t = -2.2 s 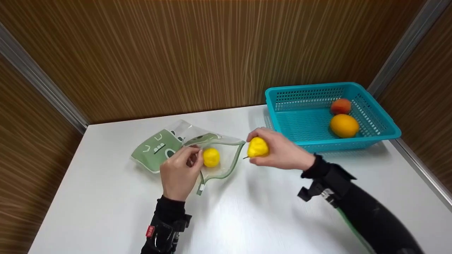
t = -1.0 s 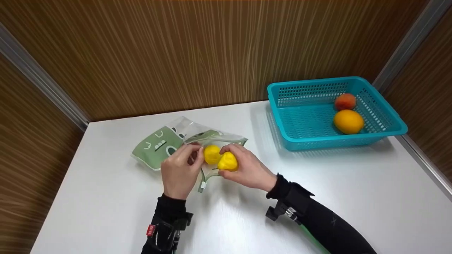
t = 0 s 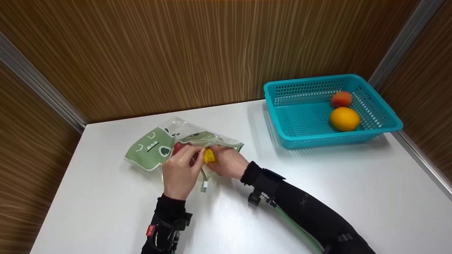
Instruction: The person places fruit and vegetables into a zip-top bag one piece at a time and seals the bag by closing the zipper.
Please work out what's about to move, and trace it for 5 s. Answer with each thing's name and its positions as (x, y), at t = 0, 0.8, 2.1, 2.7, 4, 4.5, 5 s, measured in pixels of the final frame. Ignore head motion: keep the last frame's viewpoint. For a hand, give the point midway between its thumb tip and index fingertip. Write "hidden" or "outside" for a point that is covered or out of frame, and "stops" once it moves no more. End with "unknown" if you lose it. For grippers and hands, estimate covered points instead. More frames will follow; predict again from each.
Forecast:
yellow pear with stem: (209, 156) hidden (197, 145) stops

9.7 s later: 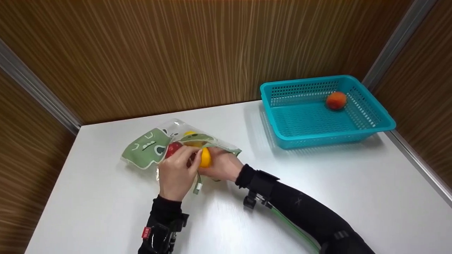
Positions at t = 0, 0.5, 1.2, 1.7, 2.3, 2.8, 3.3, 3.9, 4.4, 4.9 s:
large orange: (203, 157) (193, 152) (183, 145) (180, 145) (184, 145) stops

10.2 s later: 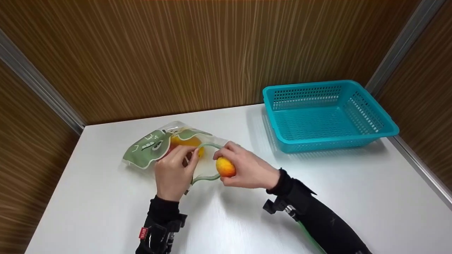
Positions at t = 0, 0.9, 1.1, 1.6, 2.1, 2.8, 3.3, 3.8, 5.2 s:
clear zip-top bag with green cartoon print: (181, 150) (181, 150) (181, 149) (181, 150) (181, 150) (181, 150) (181, 150) (181, 150) (201, 150)
large orange: (186, 145) (186, 145) (186, 145) (186, 145) (186, 145) (186, 145) (186, 145) (186, 145) (210, 146)
red-orange peach: (226, 167) (207, 163) (205, 161) (205, 160) (206, 159) (208, 158) (208, 158) (208, 158) (218, 167)
red apple: (168, 153) (168, 153) (168, 153) (168, 153) (168, 153) (168, 153) (168, 153) (168, 153) (196, 152)
left hand: (202, 149) (204, 149) (204, 149) (206, 149) (204, 149) (203, 149) (203, 148) (203, 149) (217, 168)
right hand: (223, 167) (206, 161) (206, 160) (207, 157) (208, 158) (221, 163) (240, 145) (237, 153) (259, 135)

